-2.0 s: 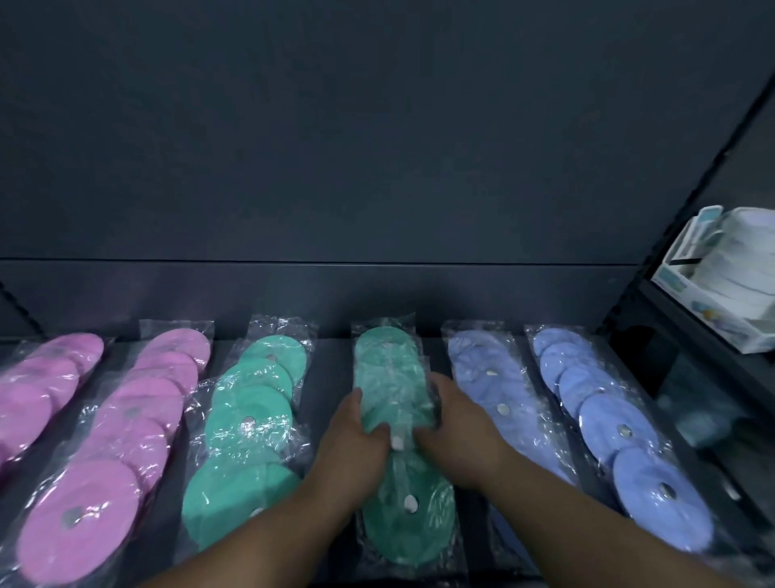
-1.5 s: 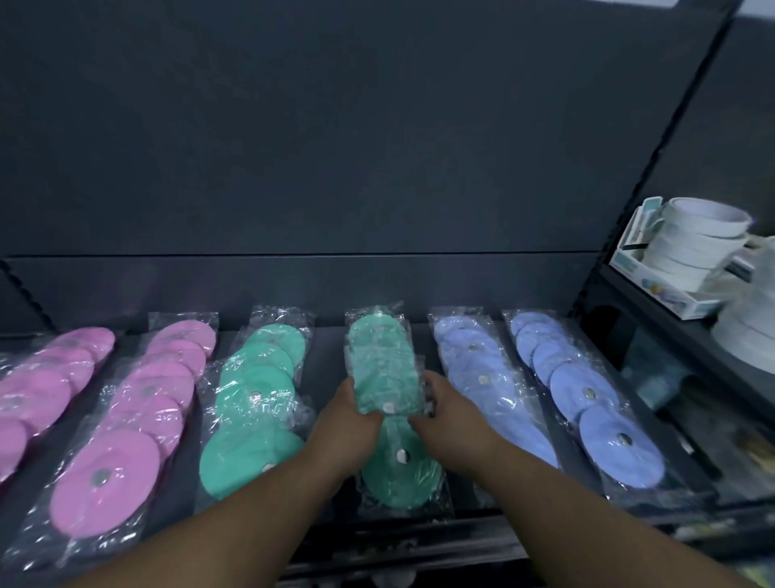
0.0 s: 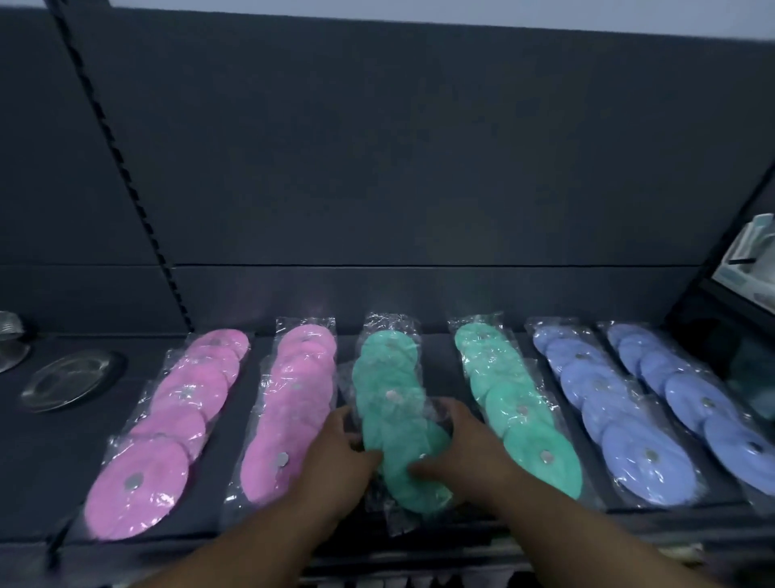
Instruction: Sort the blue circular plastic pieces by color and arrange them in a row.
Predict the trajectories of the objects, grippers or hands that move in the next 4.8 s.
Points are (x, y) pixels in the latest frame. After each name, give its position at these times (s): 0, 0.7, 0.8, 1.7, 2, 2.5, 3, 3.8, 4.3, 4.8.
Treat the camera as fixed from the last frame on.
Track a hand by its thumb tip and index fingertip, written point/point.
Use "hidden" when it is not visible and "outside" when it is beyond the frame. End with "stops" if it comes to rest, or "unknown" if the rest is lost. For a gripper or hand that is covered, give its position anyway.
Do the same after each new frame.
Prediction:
row of bagged green discs: (397, 418) (397, 419) (396, 419) (405, 423) (405, 426) (412, 431) (413, 413) (417, 404) stops
left hand: (381, 456)/(372, 415) (371, 428)/(386, 405) (381, 416)/(381, 389) (396, 378)/(378, 358) (391, 365)/(388, 347) (397, 361)/(394, 333) (420, 505)/(395, 393) (310, 496)/(262, 423) (274, 478)/(287, 462) (276, 429)/(282, 394)
right hand: (408, 470)/(429, 404) (397, 464)/(419, 385) (395, 460)/(414, 386) (408, 424)/(421, 377) (418, 374)/(423, 352) (415, 352)/(420, 340) (432, 517)/(424, 413) (381, 501)/(377, 429) (279, 455)/(307, 399) (293, 444)/(325, 390)

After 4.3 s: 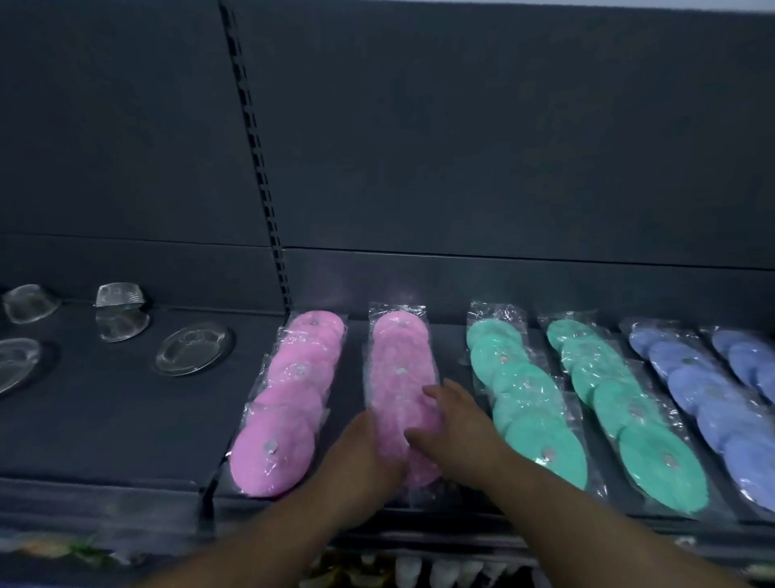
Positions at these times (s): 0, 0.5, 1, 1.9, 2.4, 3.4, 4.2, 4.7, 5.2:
row of bagged pink discs: (292, 400) (292, 400) (292, 400) (298, 398) (298, 394) (301, 402) (301, 385) stops
left hand: (407, 454)/(416, 441) (392, 408)/(391, 375) (400, 352)/(405, 328) (272, 406)/(282, 375) (274, 390)/(261, 351) (303, 374)/(285, 338) (375, 422)/(382, 379) (505, 412)/(475, 364) (507, 367)/(502, 359)
right hand: (403, 433)/(419, 382) (409, 424)/(431, 375) (412, 372)/(417, 354) (297, 444)/(318, 379) (303, 426)/(322, 359) (302, 413)/(327, 362) (390, 464)/(422, 397) (527, 416)/(554, 373) (516, 390)/(530, 351)

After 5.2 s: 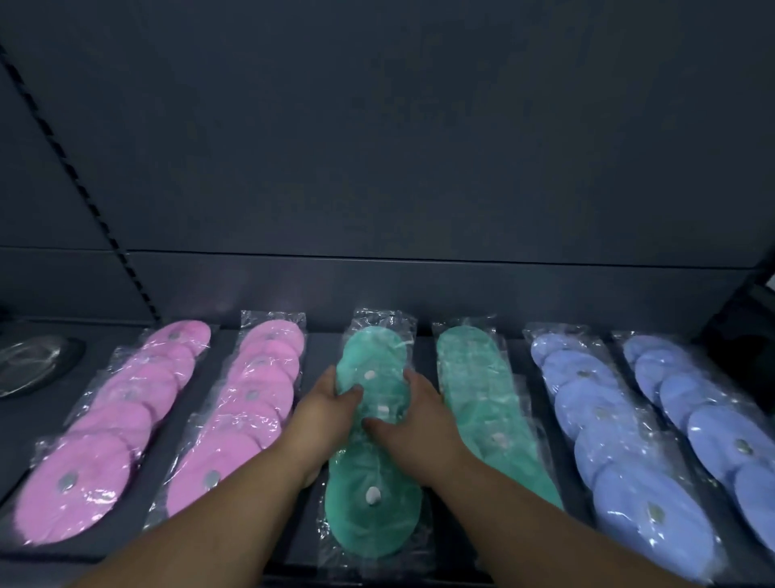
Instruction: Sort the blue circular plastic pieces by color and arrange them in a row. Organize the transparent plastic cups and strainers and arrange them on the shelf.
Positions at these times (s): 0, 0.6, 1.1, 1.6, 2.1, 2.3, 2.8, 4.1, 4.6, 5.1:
row of bagged green discs: (490, 412) (490, 412) (487, 433) (491, 431) (513, 434) (513, 434) (513, 434) (513, 434) (513, 434) hidden
row of bagged green discs: (374, 436) (373, 434) (366, 420) stops
left hand: (359, 387)/(360, 376) (376, 386)/(345, 355) (447, 434)/(432, 371) (493, 460)/(486, 411) (723, 533)/(654, 437) (712, 528)/(642, 428) (701, 530)/(635, 432) (699, 514)/(623, 422) (165, 552)/(125, 467) outside
right hand: (362, 416)/(398, 366) (357, 414)/(385, 371) (487, 436)/(514, 389) (503, 460)/(495, 411) (710, 491)/(731, 432) (719, 513)/outside (738, 513)/outside (682, 462)/(665, 419) (302, 516)/(317, 433) outside

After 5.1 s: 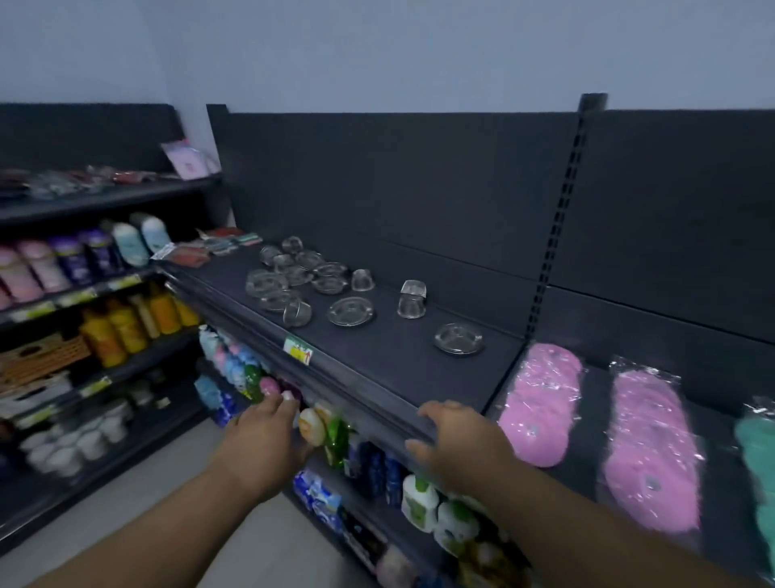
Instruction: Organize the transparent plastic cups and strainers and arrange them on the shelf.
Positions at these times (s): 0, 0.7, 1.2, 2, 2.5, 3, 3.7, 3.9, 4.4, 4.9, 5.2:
wide mesh sink strainer: (459, 338) (459, 338) (437, 333) (340, 291) (302, 271) (282, 260) (283, 262) (298, 268) (315, 281) (285, 299) (285, 299)
wide mesh sink strainer: (351, 312) (351, 312) (351, 312) (314, 311) (284, 291) (266, 279) (272, 271) (273, 269) (273, 269) (277, 261) (267, 248)
large mesh sink strainer: (280, 299) (280, 299) (280, 299) (273, 296) (253, 279) (238, 264) stops
small mesh cup strainer: (297, 314) (297, 314) hidden hidden (257, 272) (241, 259) stops
large mesh sink strainer: (265, 285) (265, 285) (265, 285) (265, 285) (260, 262) (251, 254) (245, 259) stops
small perforated cup strainer: (414, 289) (414, 289) (414, 289) (414, 289) (414, 289) (414, 289) (414, 289) (414, 289) (392, 282) (331, 268) (299, 263)
small mesh cup strainer: (412, 307) (412, 307) (412, 307) (412, 307) (412, 307) (412, 307) (412, 307) (412, 307) (389, 305) (335, 289) (302, 290)
left hand: (318, 436)/(302, 391) (298, 324)/(292, 301) (319, 316)/(330, 286) (283, 314)/(282, 281) (250, 278)/(258, 258) (238, 264)/(251, 246) (267, 259)/(275, 239) (299, 267)/(314, 253) (313, 278)/(316, 252) (280, 260)/(278, 233) (267, 243)/(264, 218)
right hand: (406, 434)/(415, 406) (355, 327)/(364, 312) (404, 331)/(414, 321) (300, 310)/(316, 283) (261, 290)/(279, 265) (239, 281)/(267, 254) (288, 277)/(307, 255) (327, 278)/(345, 258) (362, 300)/(388, 277) (308, 281)/(342, 259) (283, 276)/(311, 254)

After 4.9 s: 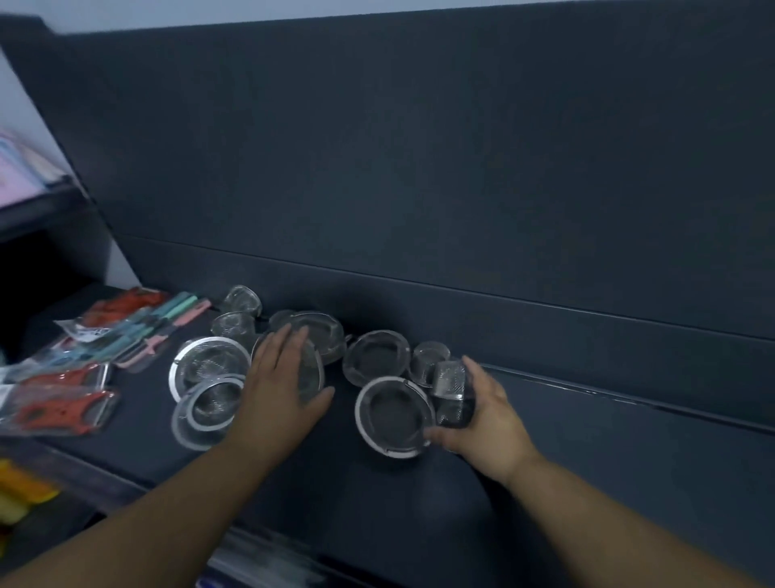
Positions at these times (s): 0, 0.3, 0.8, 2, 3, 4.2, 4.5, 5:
wide mesh sink strainer: (395, 417) (395, 417) (395, 417) (224, 362) (276, 331) (267, 352) (397, 375) outside
wide mesh sink strainer: (291, 366) (255, 341) (272, 365) (221, 364) (196, 345) (214, 353) (322, 354) (684, 479)
small perforated cup strainer: (449, 379) (375, 383) (361, 383) stops
small mesh cup strainer: (452, 411) (377, 426) hidden hidden hidden hidden (369, 421) (369, 421)
left hand: (329, 390)/(302, 325) (281, 353)/(252, 293) (275, 367)/(268, 326) (208, 384)/(184, 329) (181, 355)/(159, 313) (210, 363)/(189, 319) (324, 377)/(301, 323) (733, 509)/(670, 418)
right hand: (424, 433)/(462, 354) (349, 423)/(385, 353) (260, 462)/(300, 397) (269, 347)/(288, 334) (298, 314)/(289, 322) (264, 367)/(271, 320) (384, 385)/(395, 335) outside

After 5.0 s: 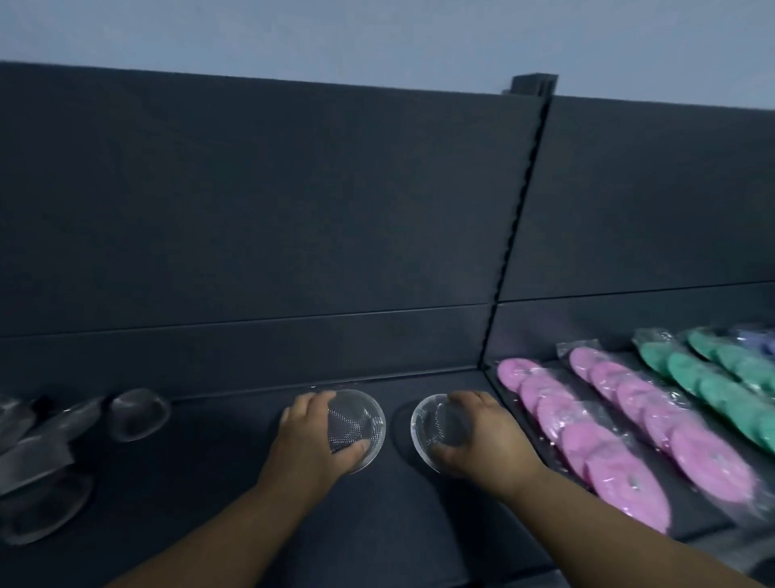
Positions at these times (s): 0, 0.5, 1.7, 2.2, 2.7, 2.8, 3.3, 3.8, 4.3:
wide mesh sink strainer: (443, 433) (475, 410) (466, 388) hidden hidden hidden hidden hidden hidden
wide mesh sink strainer: (351, 430) (398, 421) (389, 399) stops
left hand: (369, 439)/(334, 387) (411, 428)/(390, 391) (307, 441)/(274, 398) outside outside outside outside outside outside
right hand: (430, 446)/(445, 393) (470, 428)/(461, 390) (354, 447)/(351, 394) outside outside outside outside outside outside

